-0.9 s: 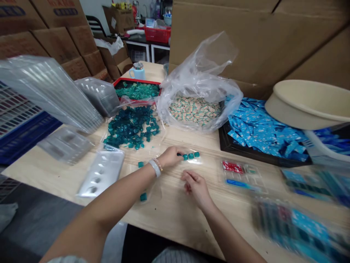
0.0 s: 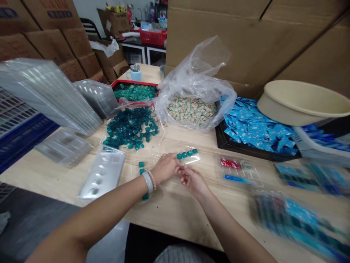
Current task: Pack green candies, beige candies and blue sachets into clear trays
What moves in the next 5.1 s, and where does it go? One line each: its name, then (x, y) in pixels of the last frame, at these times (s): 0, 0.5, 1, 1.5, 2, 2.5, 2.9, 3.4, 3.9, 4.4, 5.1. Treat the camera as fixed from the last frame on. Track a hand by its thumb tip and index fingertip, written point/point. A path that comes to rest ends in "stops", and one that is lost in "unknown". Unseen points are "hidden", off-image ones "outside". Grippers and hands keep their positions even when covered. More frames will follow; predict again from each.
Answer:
green candy: (179, 156) (179, 161) (183, 163) (188, 166) hidden hidden hidden hidden hidden hidden hidden
clear blister strip of green candies: (184, 155) (182, 158) (177, 162) (198, 166) (264, 163) (256, 160) (258, 161) (256, 163) (234, 148) (241, 140) (227, 156)
clear tray with red sachet and blue stick: (238, 171) (238, 171) (238, 171) (238, 171) (238, 171) (238, 171) (238, 171) (242, 173) (223, 157) (233, 153) (222, 157)
left hand: (179, 167)/(177, 169) (177, 170)/(177, 172) (171, 175)/(176, 173) (181, 178)/(187, 170) (236, 163)/(238, 161) (229, 160)/(226, 159) (229, 160)/(226, 160) (230, 161)/(224, 161) (209, 147)/(206, 141) (223, 157)/(213, 158) (211, 153)/(208, 151)
right hand: (183, 166)/(181, 169) (184, 162)/(188, 169) (170, 137)/(166, 138) (212, 171)/(200, 159) (268, 162)/(271, 165) (259, 165)/(265, 169) (267, 166)/(270, 168) (263, 169)/(267, 169) (241, 151)/(244, 151) (242, 158)/(234, 158) (231, 158)/(237, 159)

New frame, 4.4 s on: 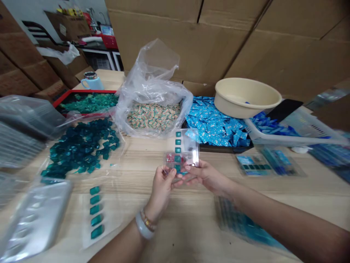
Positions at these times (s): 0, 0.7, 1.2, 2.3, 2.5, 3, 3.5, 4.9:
clear blister strip of green candies: (178, 150) (182, 166) (183, 169) (174, 145) (165, 158) (163, 197) (175, 208) (175, 207)
clear tray with red sachet and blue stick: (182, 161) (182, 164) (183, 163) (175, 145) (167, 157) (164, 193) (177, 206) (177, 205)
beige candy: hidden hidden hidden hidden hidden (185, 158) (194, 156) (183, 156)
left hand: (174, 168)/(168, 168) (172, 161)/(170, 158) (170, 164)/(165, 151) unknown
right hand: (188, 168)/(186, 166) (192, 161)/(199, 162) (200, 161)/(200, 156) (193, 137)/(190, 132) (191, 149)/(191, 147) (188, 157)/(188, 155) (194, 155)/(195, 153) (188, 158)/(183, 157)

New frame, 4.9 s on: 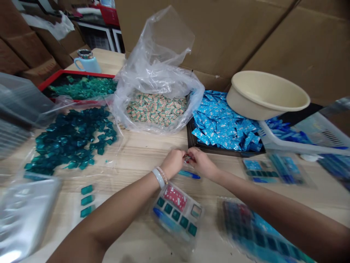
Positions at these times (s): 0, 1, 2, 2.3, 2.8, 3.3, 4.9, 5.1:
clear tray with red sachet and blue stick: (186, 167) (189, 166) (189, 166) (191, 166) (190, 166) (190, 166) (181, 174) (181, 174)
beige candy: (188, 158) (204, 159) (208, 157) (207, 161) (200, 161) (200, 161) hidden (195, 168)
left hand: (183, 158)/(187, 159) (203, 156)/(204, 156) (208, 161)/(205, 152) (202, 173)/(202, 160) (201, 177)/(198, 162) (200, 177)/(198, 161) (96, 64)/(143, 83) (26, 186)/(77, 151)
right hand: (192, 160)/(188, 159) (206, 159)/(207, 161) (208, 159)/(207, 158) (207, 161)/(207, 160) (204, 159)/(201, 160) (202, 162)/(201, 164) (138, 107)/(138, 90) (145, 169)/(145, 159)

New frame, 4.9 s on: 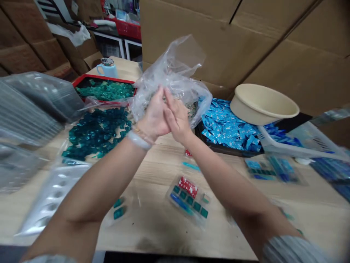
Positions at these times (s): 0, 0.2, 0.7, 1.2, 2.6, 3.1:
clear blister strip of green candies: (118, 200) (118, 200) (111, 221) (138, 195) (199, 184) (192, 202)
clear tray with red sachet and blue stick: (190, 198) (190, 198) (190, 198) (190, 198) (190, 198) (191, 206)
clear tray with red sachet and blue stick: (193, 161) (193, 161) (193, 161) (193, 161) (208, 184) (198, 203)
beige candy: hidden (209, 161) (209, 161) (209, 161) (227, 182) (216, 205)
left hand: (160, 75)/(182, 88) (128, 146)/(140, 132) outside/(120, 250) (107, 214)/(115, 195) (197, 176)/(196, 173) (187, 196)/(188, 193)
right hand: (177, 105)/(174, 93) (173, 155)/(171, 148) (142, 217)/(132, 213) (160, 194)/(157, 184) (231, 189)/(226, 184) (216, 210)/(210, 209)

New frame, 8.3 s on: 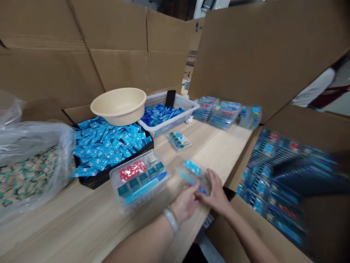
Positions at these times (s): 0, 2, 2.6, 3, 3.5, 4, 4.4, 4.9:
tall stack of packed clear trays: (141, 188) (143, 182) (145, 181) stops
clear tray with blue sachet and blue stick: (193, 175) (139, 169) (141, 166) (142, 166) (143, 167) (143, 167) (143, 167) (142, 163)
small tray with green candies and blue sachet: (178, 140) (177, 141) (178, 154) (172, 144) (166, 153) stops
right hand: (199, 190)/(209, 168) (183, 143)/(186, 141) (180, 160)/(186, 160) (173, 150)/(174, 152) (181, 215)/(181, 217) outside outside (176, 231)/(176, 215)

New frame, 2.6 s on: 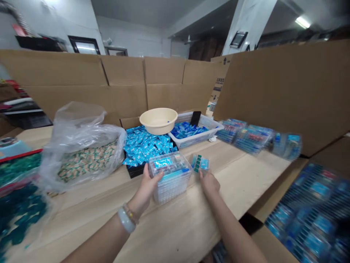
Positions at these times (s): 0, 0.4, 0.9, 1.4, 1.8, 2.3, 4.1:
tall stack of packed clear trays: (170, 180) (172, 179) (171, 178) (171, 178) (171, 178) (171, 178) (176, 174)
small tray with green candies and blue sachet: (200, 164) (196, 154) (192, 158) (192, 158) (192, 158) (192, 158) (215, 156)
left hand: (164, 169)/(151, 160) (151, 171)/(144, 164) outside outside outside (162, 170)/(156, 165) unknown
right hand: (202, 171)/(207, 173) (195, 160)/(197, 163) (199, 214)/(199, 220) outside (124, 253)/(124, 240) (194, 225)/(195, 214) (221, 155)/(222, 155)

